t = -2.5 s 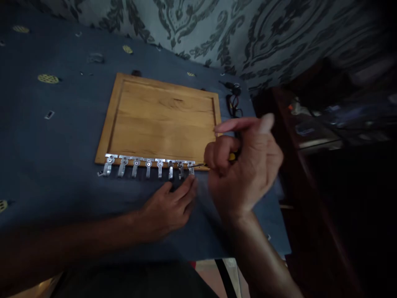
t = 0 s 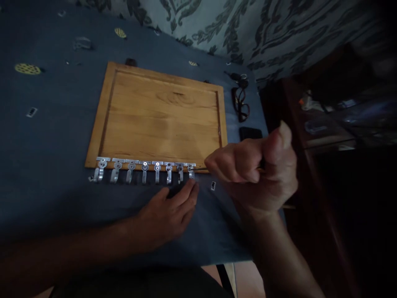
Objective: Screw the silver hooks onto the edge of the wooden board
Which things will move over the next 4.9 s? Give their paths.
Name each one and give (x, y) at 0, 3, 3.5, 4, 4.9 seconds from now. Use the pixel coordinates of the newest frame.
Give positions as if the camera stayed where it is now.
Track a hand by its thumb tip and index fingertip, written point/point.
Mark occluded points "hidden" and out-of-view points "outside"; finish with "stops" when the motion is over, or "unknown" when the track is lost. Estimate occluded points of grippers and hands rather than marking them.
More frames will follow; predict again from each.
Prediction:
yellow-handled screwdriver: (236, 170) hidden hidden (219, 213) (234, 237)

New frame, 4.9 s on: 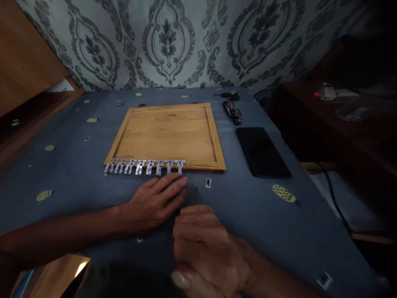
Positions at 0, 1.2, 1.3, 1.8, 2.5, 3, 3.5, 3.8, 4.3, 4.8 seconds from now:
yellow-handled screwdriver: (197, 202) (209, 186) (208, 187) hidden hidden (178, 137) (170, 133) stops
silver metal hook: (119, 103) (119, 103) (119, 103) (119, 103) (119, 103) (122, 110) (118, 100) (123, 114) (149, 149) (191, 173)
left hand: (176, 202)/(182, 193) (120, 164)/(131, 158) (115, 150)/(123, 146) (94, 120)/(100, 121) (124, 110)/(122, 105) (123, 110)/(122, 107) (122, 101)/(122, 102) (126, 117)/(127, 115) (169, 140)/(175, 135) (171, 138)/(176, 141)
right hand: (176, 280)/(185, 276) (164, 201)/(186, 227) (163, 199)/(184, 224) unknown

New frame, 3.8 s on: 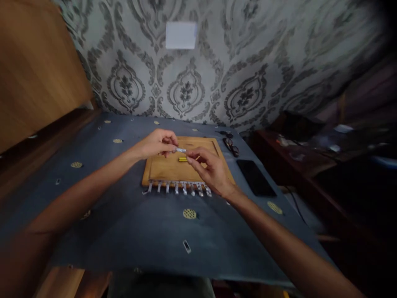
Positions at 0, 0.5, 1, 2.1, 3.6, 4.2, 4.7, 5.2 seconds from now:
silver metal hook: (180, 150) (224, 182) (232, 197) (222, 189) stops
left hand: (176, 150)/(176, 148) (224, 174)/(226, 171) (211, 170)/(212, 171) (214, 205)/(207, 189) (216, 199)/(212, 188) (215, 197)/(213, 188) (218, 198)/(214, 189) (218, 198)/(214, 189)
right hand: (188, 159)/(185, 154) (224, 193)/(222, 192) (230, 200)/(230, 207) (220, 195)/(221, 200) (220, 195)/(221, 201) (221, 195)/(221, 202) (222, 195)/(222, 201) (227, 196)/(226, 182)

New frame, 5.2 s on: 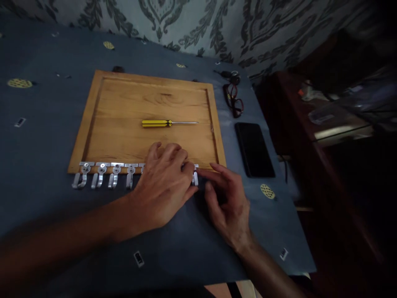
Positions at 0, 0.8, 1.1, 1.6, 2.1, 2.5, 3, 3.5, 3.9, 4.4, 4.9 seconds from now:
left hand: (194, 182)/(189, 169) (194, 181)/(189, 170) (193, 182)/(189, 169) (192, 183)/(188, 172) (191, 183)/(189, 170) (192, 183)/(190, 170) (195, 179)/(188, 166) (63, 118)/(73, 118) (38, 87)/(31, 77) (64, 88)/(58, 79) unknown
right hand: (207, 183)/(209, 164) (206, 183)/(203, 165) (206, 182)/(201, 169) (207, 184)/(199, 171) (208, 184)/(199, 171) (208, 184)/(199, 169) (205, 184)/(197, 170) (203, 178)/(197, 167) (202, 180)/(197, 167) (201, 182)/(195, 169) (202, 181)/(193, 169)

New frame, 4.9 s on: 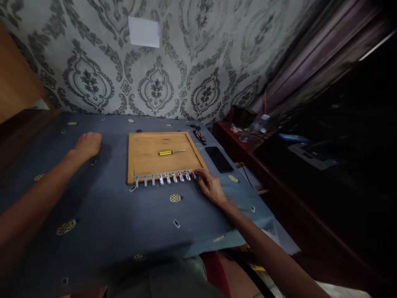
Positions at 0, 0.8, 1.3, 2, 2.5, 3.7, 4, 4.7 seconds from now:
small silver screw: hidden (193, 162) (194, 168) (194, 169) stops

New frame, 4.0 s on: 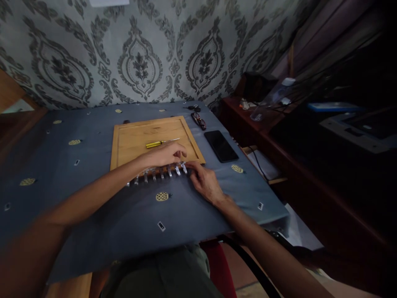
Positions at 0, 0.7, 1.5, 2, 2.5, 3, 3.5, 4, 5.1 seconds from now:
yellow-handled screwdriver: (161, 142) (161, 142) (161, 142) (160, 145) (194, 134) (198, 147) (197, 147) (195, 147) (193, 149)
left hand: (178, 160)/(183, 161) (187, 174)/(179, 166) (188, 174)/(181, 168) stops
right hand: (192, 173)/(182, 166) (193, 173)/(183, 166) (195, 165)/(187, 159) (159, 150)/(152, 146) (192, 129)/(198, 128) (197, 143)/(203, 141) (194, 144)/(199, 142) (189, 146)/(196, 142) (182, 146)/(188, 141)

